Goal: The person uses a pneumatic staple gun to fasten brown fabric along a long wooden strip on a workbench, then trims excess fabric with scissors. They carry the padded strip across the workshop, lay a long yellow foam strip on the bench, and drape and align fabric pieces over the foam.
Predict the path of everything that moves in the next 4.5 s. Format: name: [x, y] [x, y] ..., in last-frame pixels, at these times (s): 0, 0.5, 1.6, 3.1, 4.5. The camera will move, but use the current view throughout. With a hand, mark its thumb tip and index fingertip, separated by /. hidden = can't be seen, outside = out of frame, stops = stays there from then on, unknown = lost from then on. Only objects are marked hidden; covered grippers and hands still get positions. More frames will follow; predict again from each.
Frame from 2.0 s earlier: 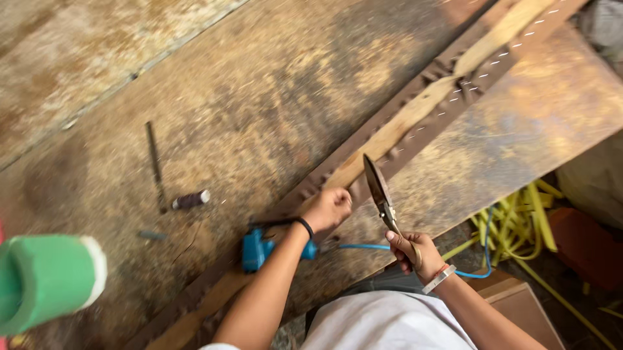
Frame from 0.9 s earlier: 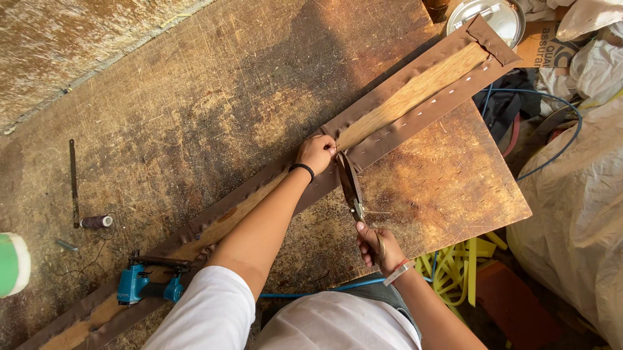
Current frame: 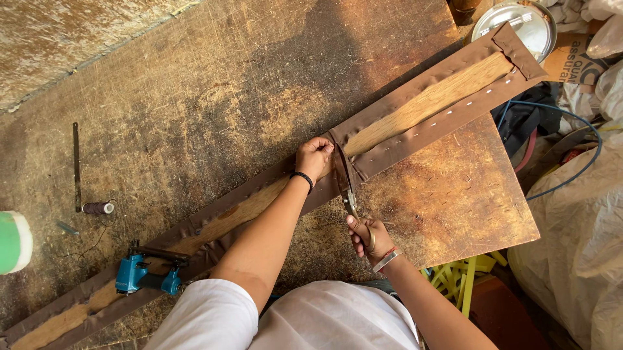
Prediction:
large metal scissors: [349, 197] [334, 195] [139, 181] [139, 181] hidden
long brown fabric-covered wooden strip: [265, 197] [265, 197] [265, 197] [226, 239] outside
blue pneumatic staple gun: [146, 272] [146, 272] [146, 272] [291, 280] hidden
left hand: [334, 141]/[336, 143] [280, 211]/[281, 212] [122, 338]/[133, 320] [171, 284]/[149, 266] outside
right hand: [349, 217]/[354, 234] [337, 222]/[352, 235] [134, 226]/[139, 214] [266, 276]/[277, 256] outside

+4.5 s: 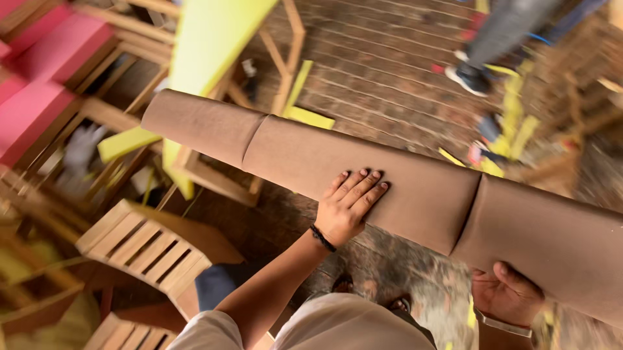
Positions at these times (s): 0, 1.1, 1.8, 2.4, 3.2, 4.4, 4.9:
long brown fabric-covered wooden strip: [428, 204] [188, 133] [90, 209] [92, 225] [96, 197] [70, 124] hidden
left hand: [360, 203]/[383, 182] [184, 196]/[157, 172] [132, 276]/[86, 292] [156, 262]/[124, 277] [156, 230]/[135, 241] [231, 127]/[230, 124] [327, 37]/[327, 33]
right hand: [503, 265]/[519, 237] [222, 116]/[214, 113] [113, 211]/[111, 212] [129, 224]/[142, 224] [152, 175]/[157, 180] [280, 77]/[277, 84] [384, 37]/[380, 38]

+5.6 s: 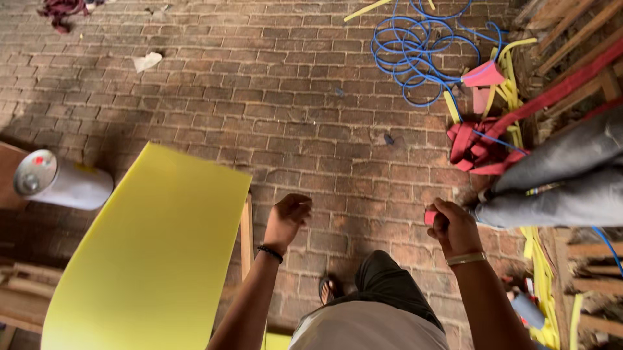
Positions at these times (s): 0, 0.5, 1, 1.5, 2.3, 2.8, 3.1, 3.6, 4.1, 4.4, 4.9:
left hand: [308, 206]/[309, 200] [294, 35]/[296, 42] outside outside outside outside outside outside outside outside outside
right hand: [441, 202]/[435, 211] [408, 16]/[407, 18] outside outside outside outside outside outside outside outside outside

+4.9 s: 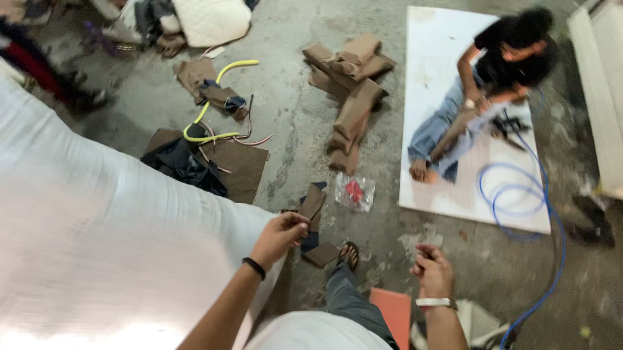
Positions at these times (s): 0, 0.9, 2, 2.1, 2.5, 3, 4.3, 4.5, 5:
long yellow foam-covered board: hidden outside outside outside outside outside outside [517, 334] outside
left hand: [304, 226]/[308, 224] [322, 48]/[324, 52] [554, 240]/[552, 246] [583, 258]/[579, 263] outside outside [607, 313]/[609, 343] [515, 322]/outside outside
right hand: [419, 257]/[419, 248] [398, 106]/[398, 97] outside outside outside outside [540, 349]/outside [438, 342]/outside outside

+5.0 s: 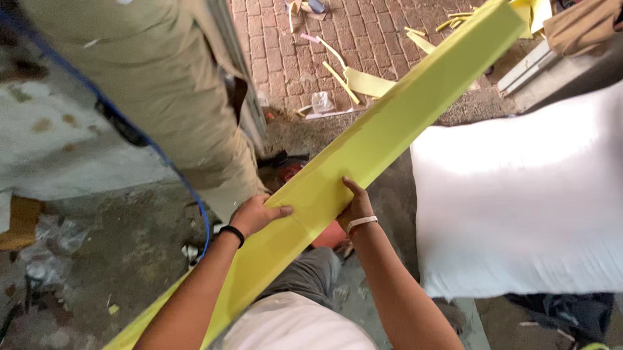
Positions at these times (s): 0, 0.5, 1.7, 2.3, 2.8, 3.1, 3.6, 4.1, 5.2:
long yellow foam-covered board: [326, 185] [336, 53] outside outside outside outside outside outside outside
left hand: [288, 212]/[276, 209] [310, 90]/[309, 101] outside outside outside outside outside outside outside
right hand: [347, 176]/[337, 175] [462, 123]/[464, 132] outside outside outside outside outside outside outside

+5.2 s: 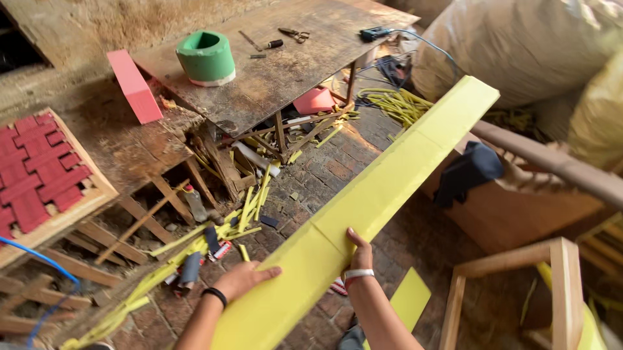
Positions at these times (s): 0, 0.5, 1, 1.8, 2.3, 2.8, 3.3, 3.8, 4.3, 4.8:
blue pneumatic staple gun: [375, 34] [375, 34] [375, 34] [375, 34] [366, 35] [375, 20] stops
long yellow foam-covered board: [326, 238] [361, 116] [346, 71] [307, 58] [301, 66] [311, 62] [335, 42] [337, 11] [349, 25] [340, 44]
left hand: [277, 269]/[262, 268] [330, 134]/[310, 152] [330, 71]/[316, 88] [298, 58]/[297, 58] [293, 65]/[291, 63] [306, 67]/[302, 64] [340, 59]/[324, 54] [355, 50]/[331, 40] [343, 30]/[330, 37] [324, 50]/[318, 63]
right hand: [349, 228]/[344, 226] [378, 107]/[373, 113] [367, 59]/[364, 68] [344, 42]/[343, 45] [364, 60]/[356, 46] [353, 41]/[353, 42] [349, 33]/[343, 37] outside/[346, 0] [346, 13]/[339, 5] [359, 35]/[357, 20]

